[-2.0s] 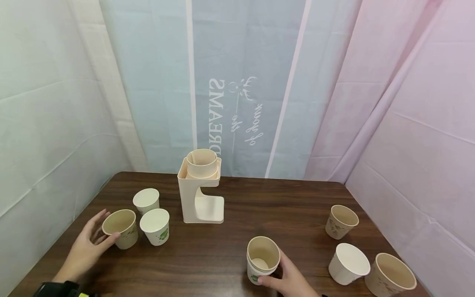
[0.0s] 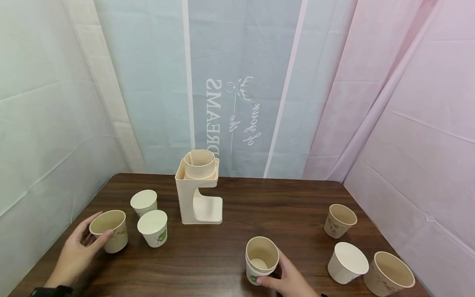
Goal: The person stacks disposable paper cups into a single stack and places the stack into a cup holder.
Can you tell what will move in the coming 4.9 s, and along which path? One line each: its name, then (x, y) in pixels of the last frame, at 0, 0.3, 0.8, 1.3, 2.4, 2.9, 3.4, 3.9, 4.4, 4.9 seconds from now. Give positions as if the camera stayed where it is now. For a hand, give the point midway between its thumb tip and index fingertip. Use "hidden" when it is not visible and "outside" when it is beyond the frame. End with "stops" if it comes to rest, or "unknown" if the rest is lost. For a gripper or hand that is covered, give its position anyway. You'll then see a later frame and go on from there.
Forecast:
brown paper cup: (111, 231) (108, 228) (112, 221) (126, 219) (188, 220) (220, 223) (249, 228) (262, 233) (264, 241) (263, 247)
left hand: (104, 223) (103, 219) (106, 212) (122, 212) (189, 214) (223, 218) (252, 223) (266, 230) (267, 239) (266, 246)

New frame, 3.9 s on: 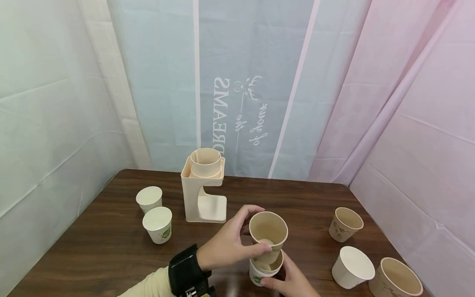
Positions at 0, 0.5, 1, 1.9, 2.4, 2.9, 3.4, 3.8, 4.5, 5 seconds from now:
brown paper cup: (268, 234) (269, 242) (268, 248) (267, 253) stops
left hand: (272, 231) (272, 240) (270, 247) (270, 254) (269, 254) (270, 254) (268, 252) (262, 238) (227, 223) (178, 210)

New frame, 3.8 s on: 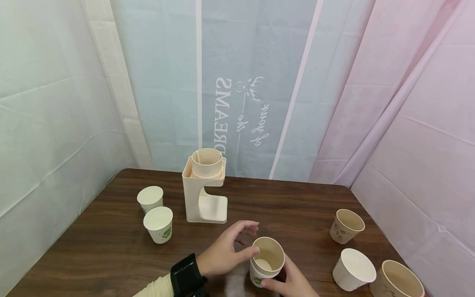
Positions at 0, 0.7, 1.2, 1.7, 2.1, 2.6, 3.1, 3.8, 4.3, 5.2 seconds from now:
white paper cup with green logo: (159, 224) (159, 224) (159, 224) (159, 224) (157, 224) (158, 225) (159, 226) (157, 226) (157, 226) (173, 224)
left hand: (263, 239) (228, 224) (179, 210) (158, 211) (159, 217) (159, 218) (160, 220) (158, 221) (159, 218) (174, 216)

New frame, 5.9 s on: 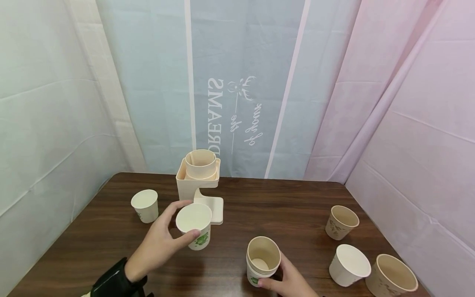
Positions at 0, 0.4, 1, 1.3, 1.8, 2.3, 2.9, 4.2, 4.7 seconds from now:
white paper cup with green logo: (194, 226) (217, 227) (252, 229) (262, 234) (265, 242) (265, 249) (264, 252) stops
left hand: (198, 219) (220, 221) (256, 226) (268, 231) (269, 239) (269, 248) (269, 252) stops

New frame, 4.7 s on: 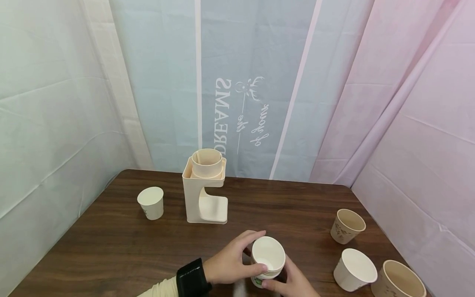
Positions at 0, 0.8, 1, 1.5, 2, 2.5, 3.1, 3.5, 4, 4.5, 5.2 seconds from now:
white paper cup: (151, 203) (151, 203) (151, 203) (151, 203) (151, 203) (154, 203) (155, 203) (153, 202) (152, 203) (145, 196) (158, 194)
left hand: (271, 252) (242, 221) (226, 207) (175, 173) (146, 170) (148, 190) (154, 195) (151, 196) (149, 194) (142, 188) (154, 186)

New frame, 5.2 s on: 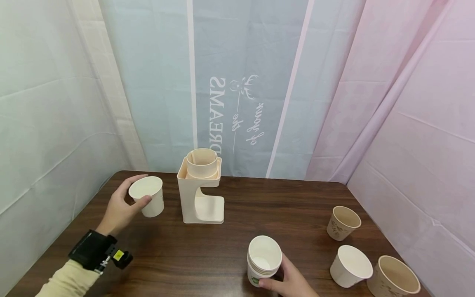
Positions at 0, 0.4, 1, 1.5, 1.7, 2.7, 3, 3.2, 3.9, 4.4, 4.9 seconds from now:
white paper cup: (148, 196) (166, 202) (197, 214) (234, 227) (242, 231) (269, 245) (269, 247) (268, 248) (266, 252) stops
left hand: (148, 187) (169, 194) (203, 207) (238, 224) (247, 229) (274, 244) (274, 247) (273, 247) (271, 252) stops

